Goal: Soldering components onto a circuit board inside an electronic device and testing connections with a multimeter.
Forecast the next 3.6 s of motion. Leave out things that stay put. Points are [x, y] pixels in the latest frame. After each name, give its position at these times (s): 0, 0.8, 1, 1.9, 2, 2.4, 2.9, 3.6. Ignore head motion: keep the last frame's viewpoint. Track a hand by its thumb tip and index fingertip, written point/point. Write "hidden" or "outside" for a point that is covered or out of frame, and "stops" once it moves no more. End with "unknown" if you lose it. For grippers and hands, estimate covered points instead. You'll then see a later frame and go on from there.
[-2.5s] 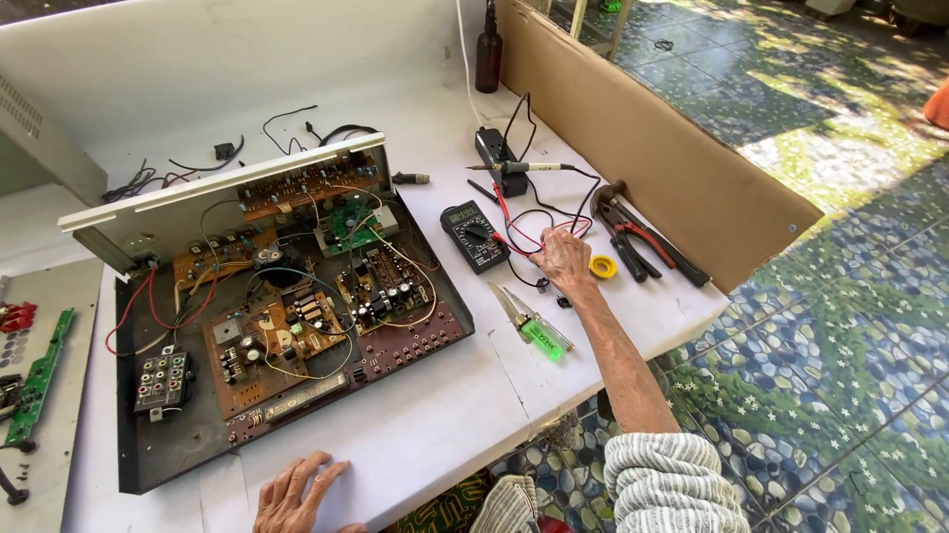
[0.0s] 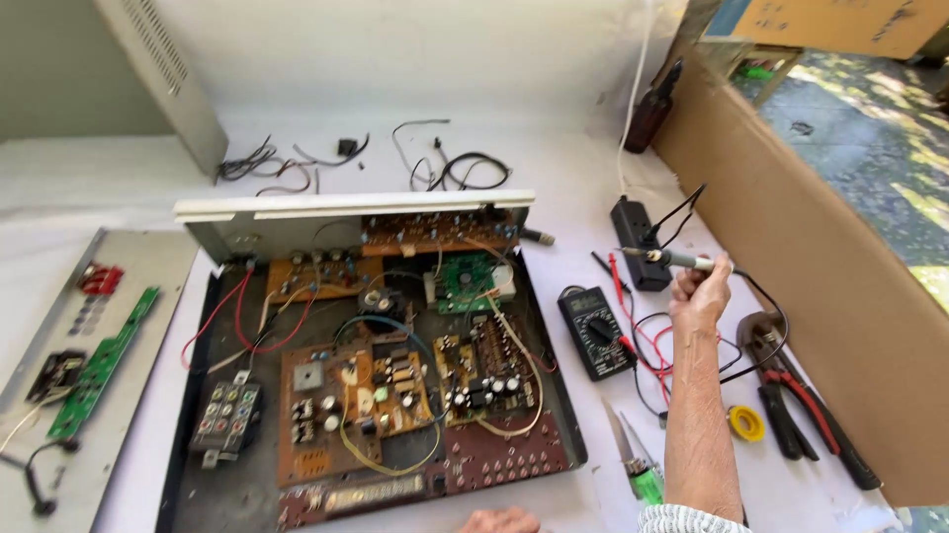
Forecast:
grey and white soldering iron: [678, 259] [580, 236] [577, 235] [567, 236] stops
left hand: outside [541, 527]/outside [542, 530]/outside [545, 522]/outside [544, 521]/outside [538, 512]/[526, 522] [419, 394]/[412, 355] [393, 381]/[406, 344]
right hand: [718, 247]/[704, 254] [620, 220]/[597, 229] [615, 219]/[597, 227] [602, 221]/[589, 230] stops

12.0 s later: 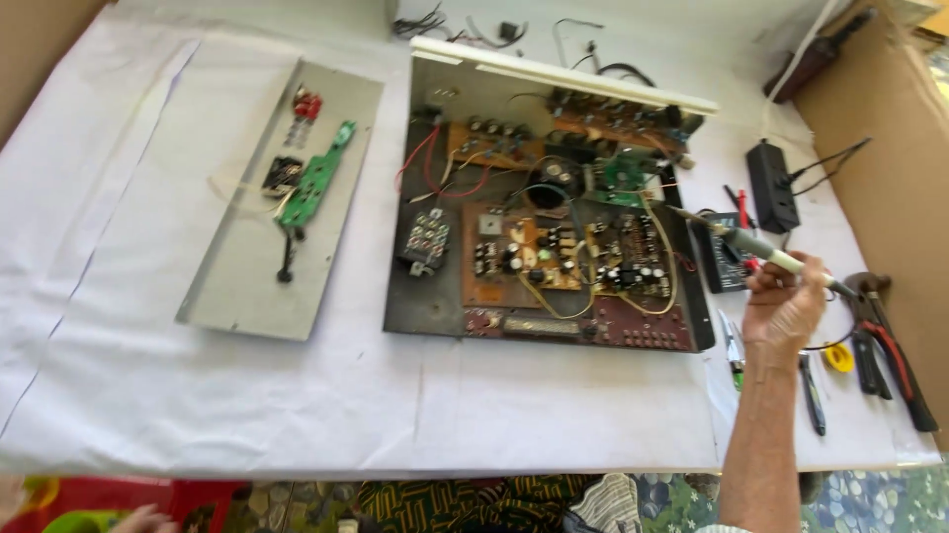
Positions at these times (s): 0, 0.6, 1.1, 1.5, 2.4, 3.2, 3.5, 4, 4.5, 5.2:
grey and white soldering iron: [762, 250] [699, 255] [677, 258] [678, 255] [668, 261] [665, 264] [666, 263] [656, 265] [669, 269] [666, 267]
left hand: [248, 520]/[251, 493] [638, 476]/[616, 455] [650, 450]/[637, 455] [651, 430]/[622, 448] [617, 424]/[620, 429] [625, 433]/[618, 438] [624, 432]/[618, 438] [626, 427]/[621, 438] [619, 436]/[622, 439] [618, 439]/[622, 439]
right hand: [795, 252]/[778, 252] [727, 251]/[712, 252] [708, 253]/[691, 256] [699, 258]/[687, 258] [674, 263]/[675, 257] [680, 263]/[675, 263] [672, 264]/[671, 258] [679, 264]/[672, 263] stops

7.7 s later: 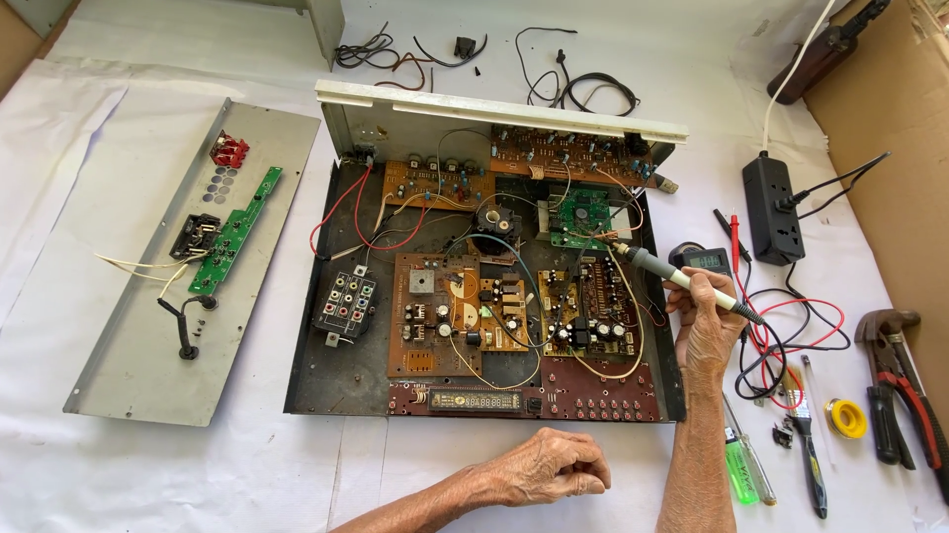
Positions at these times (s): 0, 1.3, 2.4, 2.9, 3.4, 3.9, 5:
left hand: [602, 488]/[605, 487] [602, 483]/[608, 483] [361, 340]/[366, 282] [419, 342]/[418, 285] [441, 341]/[448, 327] [434, 335]/[438, 327] unknown

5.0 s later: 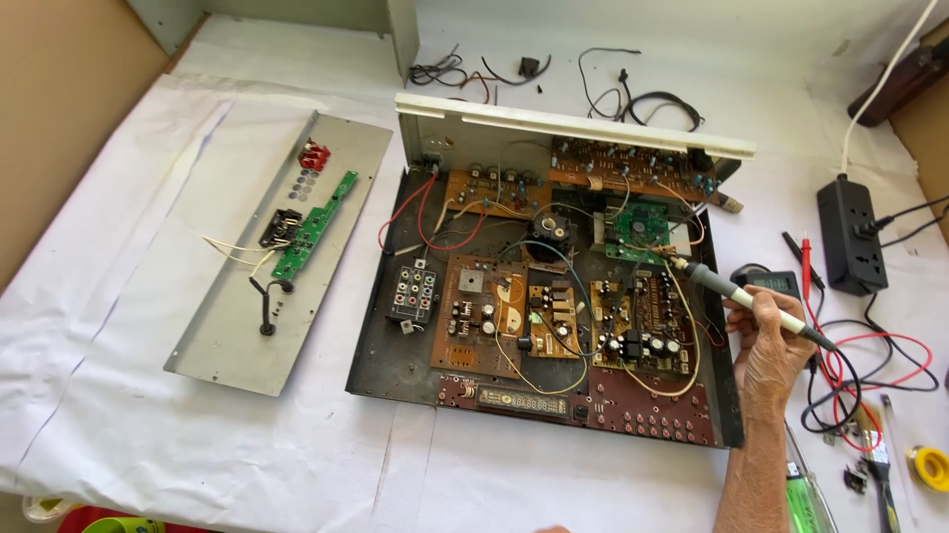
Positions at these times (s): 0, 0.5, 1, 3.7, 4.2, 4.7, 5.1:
grey and white soldering iron: [737, 295] [738, 301] [757, 306] [730, 297] [735, 295] [741, 305] [734, 300]

